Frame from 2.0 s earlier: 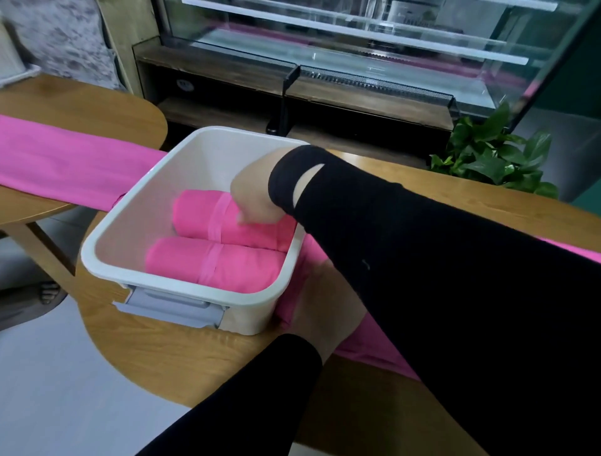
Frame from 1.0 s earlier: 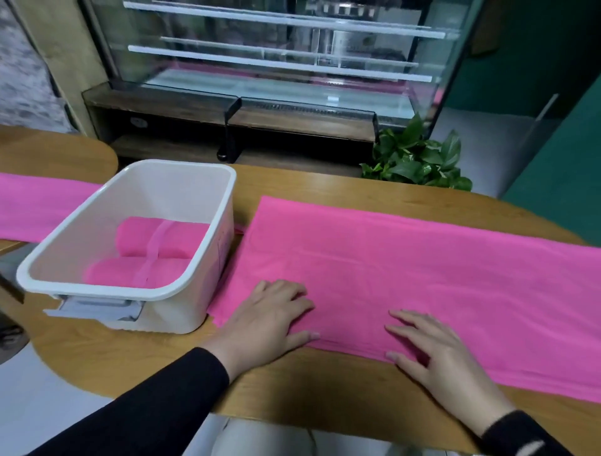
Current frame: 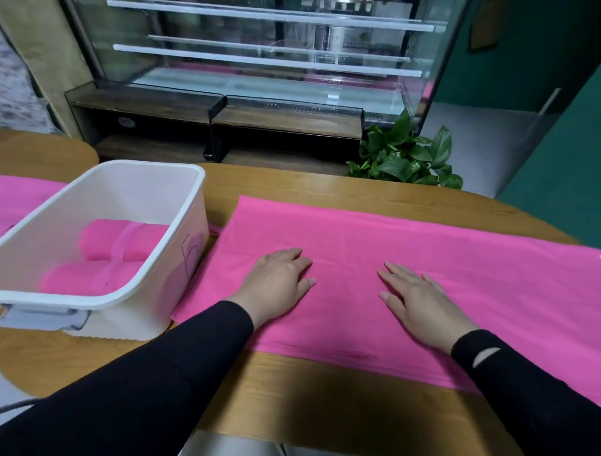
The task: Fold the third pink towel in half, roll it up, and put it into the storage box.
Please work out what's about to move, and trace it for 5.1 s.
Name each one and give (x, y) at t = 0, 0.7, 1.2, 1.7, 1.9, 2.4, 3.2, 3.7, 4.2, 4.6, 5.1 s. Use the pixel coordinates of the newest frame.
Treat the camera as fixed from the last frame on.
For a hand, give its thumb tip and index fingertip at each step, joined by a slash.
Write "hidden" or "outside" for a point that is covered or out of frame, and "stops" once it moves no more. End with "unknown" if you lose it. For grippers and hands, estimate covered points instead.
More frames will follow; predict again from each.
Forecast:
pink towel with loop: (423, 287) (394, 310) (388, 288) (396, 287) (398, 285) (404, 300) (380, 304) (376, 304) (380, 309) (384, 309) (376, 309)
left hand: (313, 277)/(308, 256) (286, 208)/(285, 206) (285, 219)/(294, 218) (242, 265)/(262, 253) (238, 285)/(254, 270) (218, 316)/(243, 285) (323, 348)/(346, 316) (399, 333)/(413, 314) (418, 345)/(415, 322) (419, 368)/(405, 336) (395, 295)/(386, 262)
right hand: (382, 291)/(380, 265) (350, 224)/(349, 219) (367, 221)/(371, 219) (386, 264)/(390, 263) (387, 301)/(388, 295) (377, 338)/(380, 339) (461, 345)/(456, 330) outside/(591, 320) outside outside (556, 379)/(542, 369)

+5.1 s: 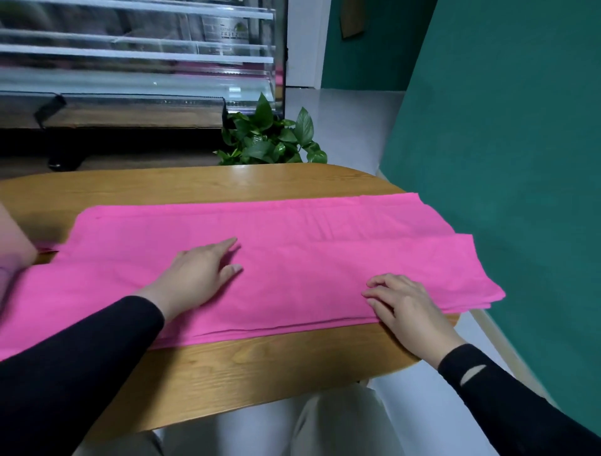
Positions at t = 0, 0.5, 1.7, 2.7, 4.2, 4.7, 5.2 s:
pink towel with loop: (277, 287) (281, 285) (236, 254) (163, 206) (215, 213) (219, 221) (211, 230)
left hand: (241, 266)/(235, 238) (220, 269)/(201, 252) (259, 195)/(262, 203) (160, 105)/(175, 97) (169, 122)/(191, 140) (221, 228)/(224, 229) (208, 209)/(208, 222)
right hand: (368, 299)/(363, 295) (336, 297)/(336, 289) (313, 202)/(313, 187) (209, 131)/(195, 143) (233, 193)/(228, 181) (233, 222)/(233, 209) (228, 255)/(232, 230)

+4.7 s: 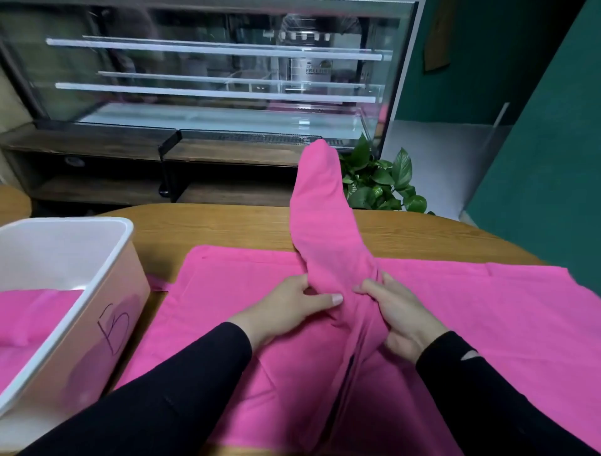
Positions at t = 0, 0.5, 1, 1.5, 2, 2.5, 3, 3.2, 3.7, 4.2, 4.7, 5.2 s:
pink towel with loop: (333, 287) (330, 300) (339, 329) (345, 353) (346, 349) (346, 345) (343, 339) (344, 342) (345, 341) (343, 335) stops
left hand: (340, 298)/(341, 299) (336, 281)/(326, 290) (314, 365)/(317, 377) (314, 442)/(320, 383) outside outside outside outside outside outside outside/(306, 434) (314, 432)/(304, 414)
right hand: (349, 290)/(346, 271) (347, 335)/(349, 300) (356, 368)/(371, 335) (387, 450)/(391, 387) outside outside outside outside outside (399, 455)/(397, 452) outside/(389, 441) (395, 431)/(399, 431)

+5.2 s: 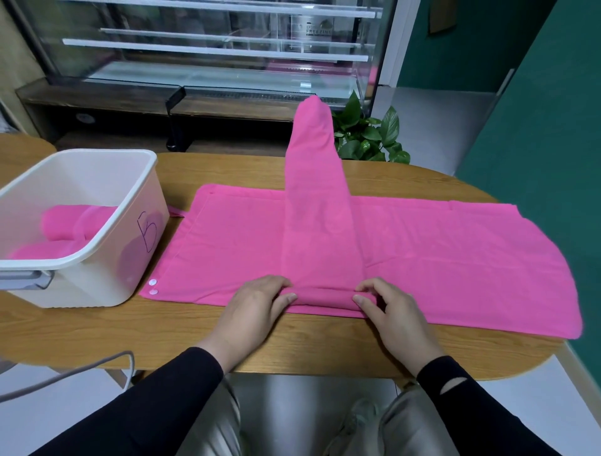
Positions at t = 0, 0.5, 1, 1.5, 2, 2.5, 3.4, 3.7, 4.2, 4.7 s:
left hand: (297, 295)/(291, 290) (292, 285)/(289, 290) (298, 300)/(298, 274) (296, 288)/(293, 282) (300, 297)/(294, 282) (299, 297)/(292, 272) (300, 291)/(296, 268) (299, 299)/(296, 263) (298, 289)/(288, 282) (301, 298)/(296, 270)
right hand: (355, 296)/(357, 296) (358, 304)/(351, 290) (356, 291)/(352, 283) (346, 304)/(345, 282) (357, 292)/(351, 286) (355, 295)/(352, 274) (348, 305)/(348, 277) (353, 298)/(350, 270) (353, 292)/(354, 271) (356, 290)/(349, 280)

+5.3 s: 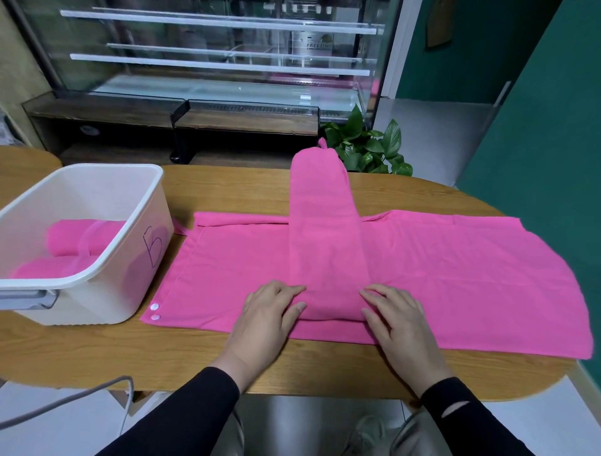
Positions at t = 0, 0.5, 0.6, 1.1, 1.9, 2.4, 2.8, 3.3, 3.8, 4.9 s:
left hand: (303, 301)/(303, 285) (306, 307)/(299, 279) (306, 305)/(299, 280) (300, 297)/(298, 282) (306, 304)/(296, 288) (313, 321)/(303, 284) (309, 301)/(299, 299) (304, 283)/(303, 274) (308, 302)/(303, 272) (317, 324)/(302, 261)
right hand: (364, 310)/(362, 292) (367, 306)/(366, 288) (369, 307)/(368, 289) (354, 320)/(354, 286) (365, 313)/(362, 294) (368, 303)/(363, 285) (355, 310)/(357, 284) (356, 288)/(351, 286) (354, 276)/(357, 273) (324, 311)/(332, 295)

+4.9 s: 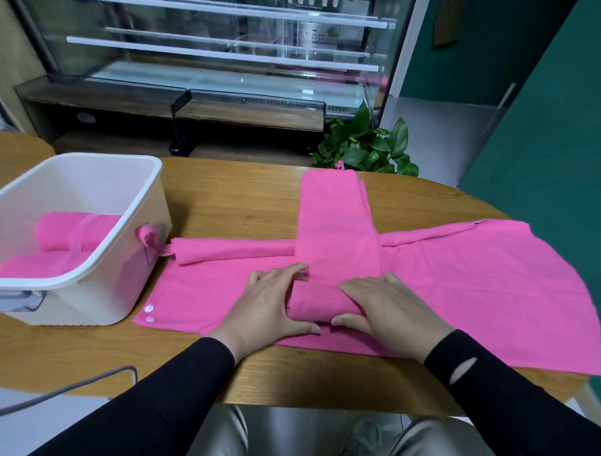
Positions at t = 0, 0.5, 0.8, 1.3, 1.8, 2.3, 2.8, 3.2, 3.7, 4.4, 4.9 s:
pink towel with loop: (336, 266) (337, 269) (340, 268) (343, 265) (341, 264) (344, 272) (339, 268) (340, 262) (339, 282) (340, 274) (339, 265)
pink towel with white snaps: (404, 273) (404, 273) (404, 273) (404, 273) (404, 273) (404, 273) (404, 273) (428, 278) (421, 284) (422, 274) (422, 274)
left hand: (322, 332)/(307, 264) (316, 300)/(310, 280) (312, 285)/(307, 281) (321, 306)/(308, 268) (308, 287)/(298, 265) (315, 299)/(293, 263) (313, 291)/(300, 258) (298, 264)/(301, 267) (286, 281)/(290, 259) (324, 302)/(313, 273) (326, 290)/(317, 260)
right hand: (330, 319)/(338, 301) (357, 300)/(355, 288) (360, 321)/(368, 284) (376, 298)/(372, 283) (365, 309)/(377, 267) (371, 302)/(375, 277) (350, 312)/(346, 274) (344, 303)/(341, 263) (348, 333)/(340, 291) (357, 318)/(361, 277) (361, 266)/(358, 270)

